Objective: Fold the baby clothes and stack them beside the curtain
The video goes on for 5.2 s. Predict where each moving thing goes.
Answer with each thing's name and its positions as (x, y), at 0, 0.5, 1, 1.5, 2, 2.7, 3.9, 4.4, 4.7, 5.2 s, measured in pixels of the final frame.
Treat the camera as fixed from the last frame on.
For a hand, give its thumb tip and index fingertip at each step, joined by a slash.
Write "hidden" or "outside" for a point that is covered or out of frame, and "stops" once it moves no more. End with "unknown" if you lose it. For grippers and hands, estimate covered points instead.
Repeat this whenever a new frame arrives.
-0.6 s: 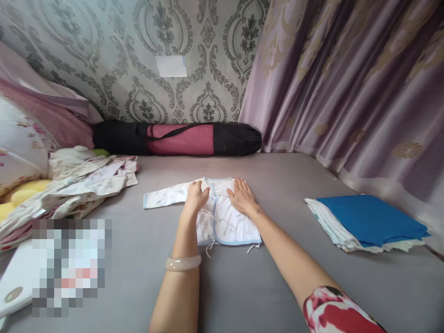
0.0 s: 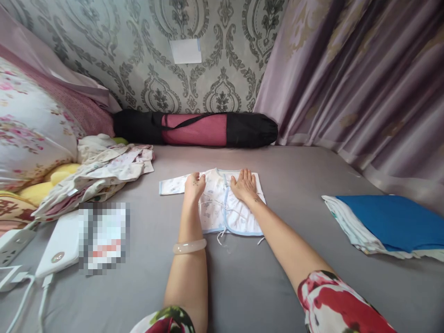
left hand: (204, 176)/(201, 174) (200, 176)/(199, 175) (187, 177)/(187, 176) (170, 184)/(155, 187) unknown
right hand: (232, 178)/(243, 171) (219, 183)/(225, 173) (215, 183)/(222, 173) unknown

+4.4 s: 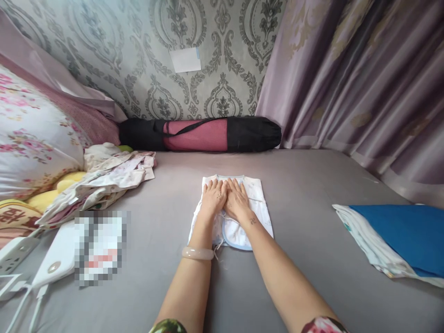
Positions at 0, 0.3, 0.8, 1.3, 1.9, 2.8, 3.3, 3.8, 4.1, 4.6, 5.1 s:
left hand: (225, 186)/(223, 181) (226, 187)/(224, 182) (224, 188)/(225, 181) (226, 188)/(221, 181) (219, 186)/(212, 180) (225, 191)/(225, 184) (226, 228)/(226, 209) (227, 256)/(227, 227) (219, 252)/(220, 240) (216, 243)/(213, 247) (217, 242)/(214, 238)

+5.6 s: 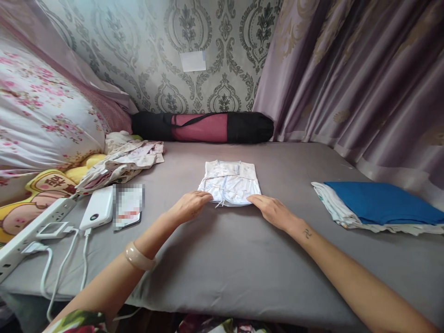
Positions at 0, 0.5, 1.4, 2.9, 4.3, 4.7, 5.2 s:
white baby shirt with blue trim: (230, 183) (231, 197) (232, 186) stops
left hand: (201, 203)/(214, 202) (200, 216)/(208, 216) (209, 176)/(212, 176) (228, 180)/(229, 182) (217, 176)/(212, 168) (220, 181)/(216, 174) (226, 182)/(222, 175)
right hand: (264, 205)/(246, 202) (277, 224)/(251, 219) (256, 179)/(246, 175) (232, 182)/(228, 175) (246, 178)/(250, 169) (242, 182)/(247, 175) (236, 184)/(237, 175)

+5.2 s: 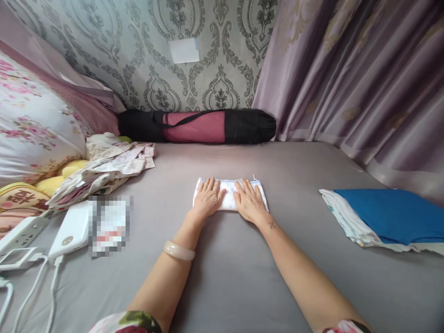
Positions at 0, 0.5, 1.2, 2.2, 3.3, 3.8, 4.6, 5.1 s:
left hand: (224, 190)/(220, 181) (205, 170)/(212, 171) (180, 168)/(195, 171) (177, 171)/(191, 173) (179, 167)/(193, 171) (186, 166)/(200, 172) (218, 179)/(219, 181) (217, 185)/(220, 184)
right hand: (235, 193)/(236, 182) (227, 190)/(228, 179) (213, 192)/(215, 180) (201, 192)/(206, 180) (203, 197)/(203, 186) (215, 194)/(215, 182) (229, 192)/(227, 183) (238, 189)/(241, 179)

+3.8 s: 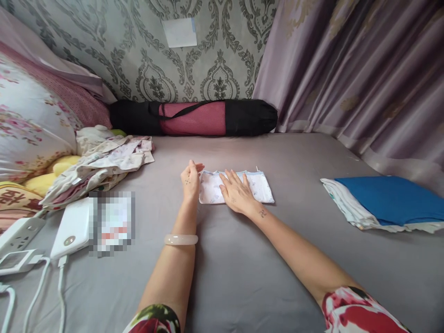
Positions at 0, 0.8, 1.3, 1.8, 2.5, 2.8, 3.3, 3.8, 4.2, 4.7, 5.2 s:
white baby shirt with blue trim: (236, 187) (236, 187) (233, 187) (233, 187) (236, 185) (236, 165) (238, 193) stops
left hand: (190, 159)/(203, 165) (223, 172)/(223, 174) (221, 179)/(224, 177) (215, 177)/(214, 174) (216, 177)/(214, 173) (215, 157)/(213, 156) (208, 208)/(218, 205) (231, 184)/(234, 179) (230, 186)/(228, 178) (222, 187)/(216, 177) (222, 186)/(214, 177)
right hand: (221, 187)/(219, 176) (234, 185)/(231, 176) (243, 181)/(245, 172) (253, 176)/(254, 172) (258, 177)/(254, 174) (266, 161)/(262, 157) (273, 206)/(260, 204) (238, 188)/(234, 178) (238, 189)/(236, 178) (250, 187)/(252, 177) (253, 185)/(256, 176)

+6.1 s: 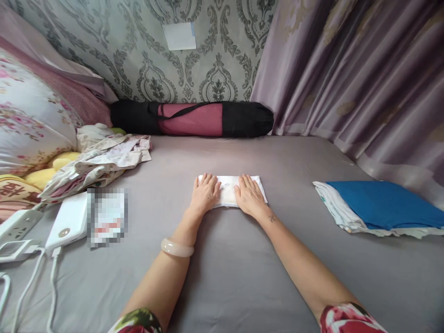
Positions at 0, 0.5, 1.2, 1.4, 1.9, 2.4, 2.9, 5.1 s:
left hand: (219, 183)/(218, 178) (201, 170)/(208, 172) (186, 169)/(197, 171) (184, 168)/(196, 171) (179, 167)/(191, 169) (216, 181)/(221, 173) (223, 186)/(223, 178) (222, 179)/(211, 179)
right hand: (237, 187)/(240, 177) (223, 188)/(225, 177) (210, 186)/(215, 175) (204, 187)/(210, 176) (193, 189)/(198, 177) (225, 186)/(225, 175) (229, 186)/(230, 175) (272, 191)/(271, 192)

